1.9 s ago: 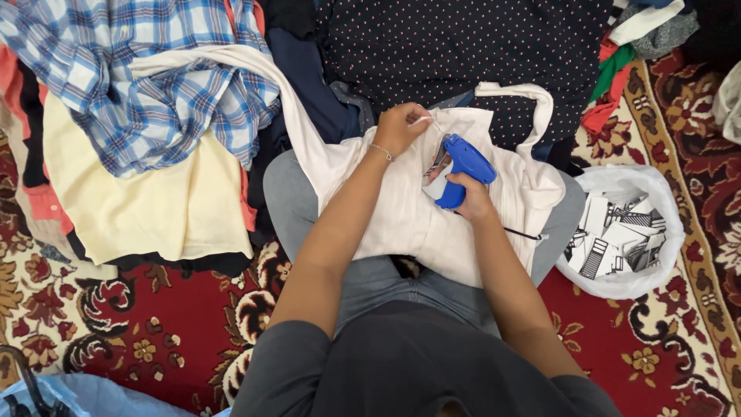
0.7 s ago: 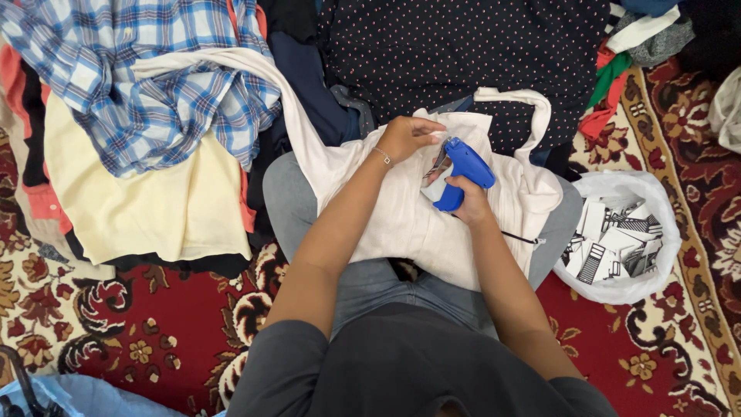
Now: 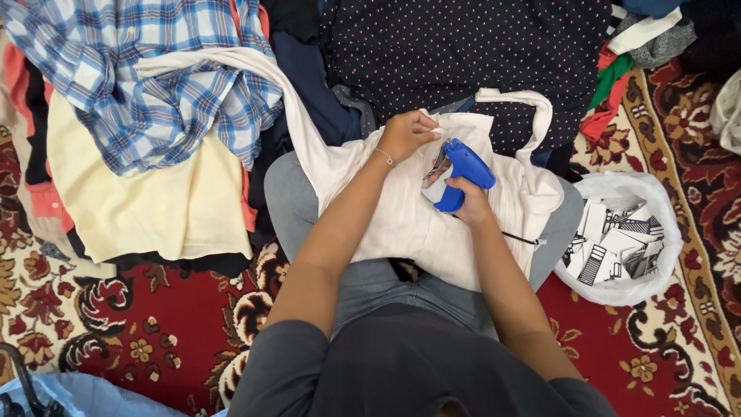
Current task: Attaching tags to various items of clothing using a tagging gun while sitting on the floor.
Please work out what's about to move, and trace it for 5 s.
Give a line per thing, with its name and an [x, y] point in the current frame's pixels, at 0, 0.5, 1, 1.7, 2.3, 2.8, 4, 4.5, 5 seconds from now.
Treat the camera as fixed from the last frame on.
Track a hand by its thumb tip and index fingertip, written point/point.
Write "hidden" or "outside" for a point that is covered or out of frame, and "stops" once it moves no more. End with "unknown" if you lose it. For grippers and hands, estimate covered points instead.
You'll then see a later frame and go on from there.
black-and-white paper tag: [437, 168] [436, 167] [437, 168] [438, 166] [432, 160] [430, 160] [429, 147] stops
left hand: [438, 139]/[438, 126] [439, 137]/[439, 126] [439, 141]/[443, 131] [441, 146]/[446, 136] [434, 143]/[436, 133] [434, 142]/[439, 133] stops
right hand: [445, 175]/[441, 169] [445, 174]/[442, 165] [442, 172]/[446, 166] [441, 171]/[448, 166] [431, 167]/[444, 159] [438, 172]/[438, 164] [444, 168]/[443, 173] stops

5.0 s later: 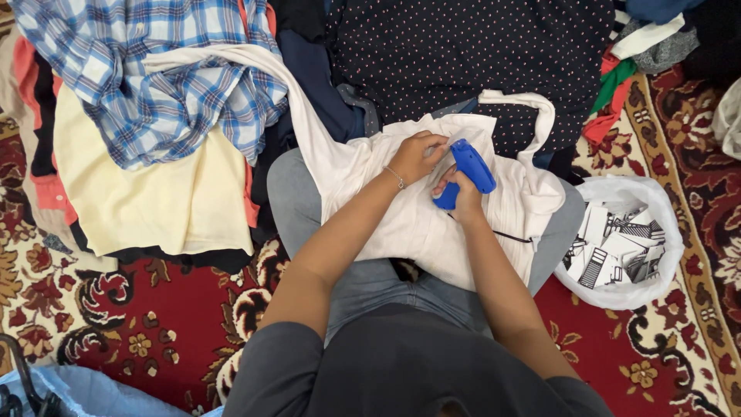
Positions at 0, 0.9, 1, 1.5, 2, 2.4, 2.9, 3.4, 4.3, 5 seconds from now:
blue tagging gun: [469, 171] [463, 170] [463, 170] [468, 171] [467, 175] [474, 173] [542, 177] [722, 280] [612, 265] [629, 259]
black-and-white paper tag: [435, 154] [434, 151] [434, 149] [426, 146] [425, 143] [420, 145] [444, 160] stops
left hand: [444, 151]/[449, 144] [438, 141]/[445, 126] [435, 137]/[441, 127] [431, 134]/[429, 128] [430, 135]/[428, 131] [425, 132]/[419, 108] [477, 161]/[486, 154] [659, 301]/[631, 299] [604, 287]/[578, 269] [623, 255]/[619, 242]
right hand: [449, 172]/[447, 178] [440, 173]/[436, 169] [440, 173]/[436, 169] [447, 172]/[441, 168] [443, 176]/[439, 172] [453, 175]/[450, 171] [520, 172]/[513, 162] [700, 255]/[698, 243] [600, 286]/[625, 272] [619, 250]/[643, 231]

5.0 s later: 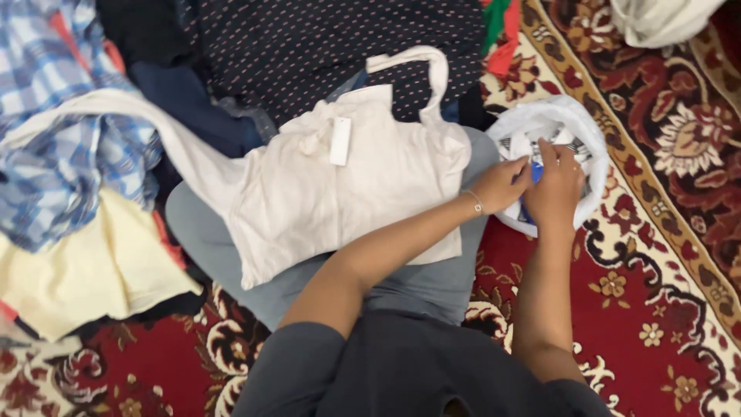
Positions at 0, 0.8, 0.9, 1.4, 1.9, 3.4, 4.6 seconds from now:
blue tagging gun: [534, 176] [505, 181] [505, 181] [505, 181] [505, 181] hidden hidden
white long-sleeved cardigan: [344, 185] [351, 183] [351, 182] [333, 172] [347, 173] [314, 86] outside
black-and-white paper tag: [340, 141] [340, 141] [340, 141] [337, 121] [342, 125] outside outside
left hand: [530, 173]/[529, 160] [294, 135]/[292, 136] [296, 139]/[292, 139] [241, 119]/[243, 112] [288, 129]/[279, 129] outside outside
right hand: [526, 169]/[540, 143] [384, 121]/[375, 106] [384, 118]/[381, 96] [388, 101]/[390, 91] [384, 113]/[384, 92] outside outside

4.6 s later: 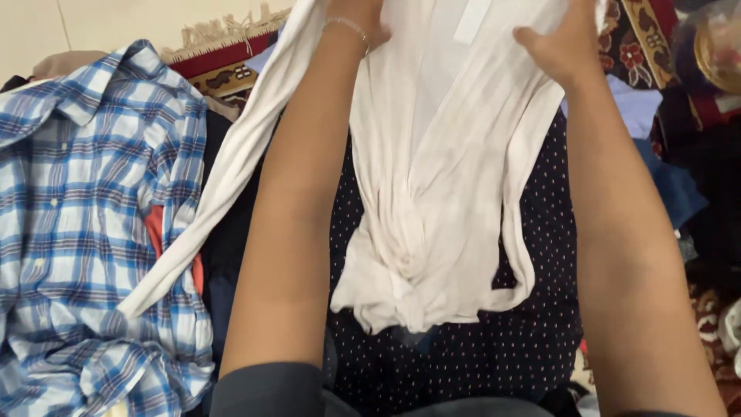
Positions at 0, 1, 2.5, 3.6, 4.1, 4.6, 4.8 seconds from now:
white long-sleeved cardigan: [438, 156] [420, 172] [391, 251] [395, 265] [396, 275] [401, 264] [403, 269]
black-and-white paper tag: [472, 20] [439, 45] hidden hidden hidden hidden hidden
left hand: [378, 38]/outside [275, 184]/[255, 161] [301, 309]/[283, 293] [248, 363]/[247, 331] [364, 355]/[356, 319] [370, 345]/[367, 333] [366, 334]/[366, 328]
right hand: [521, 30]/outside [504, 231]/[520, 216] [512, 313]/[502, 312] [546, 343]/[560, 337] [400, 397]/[398, 378] [370, 401]/[387, 374] [388, 388]/[390, 373]

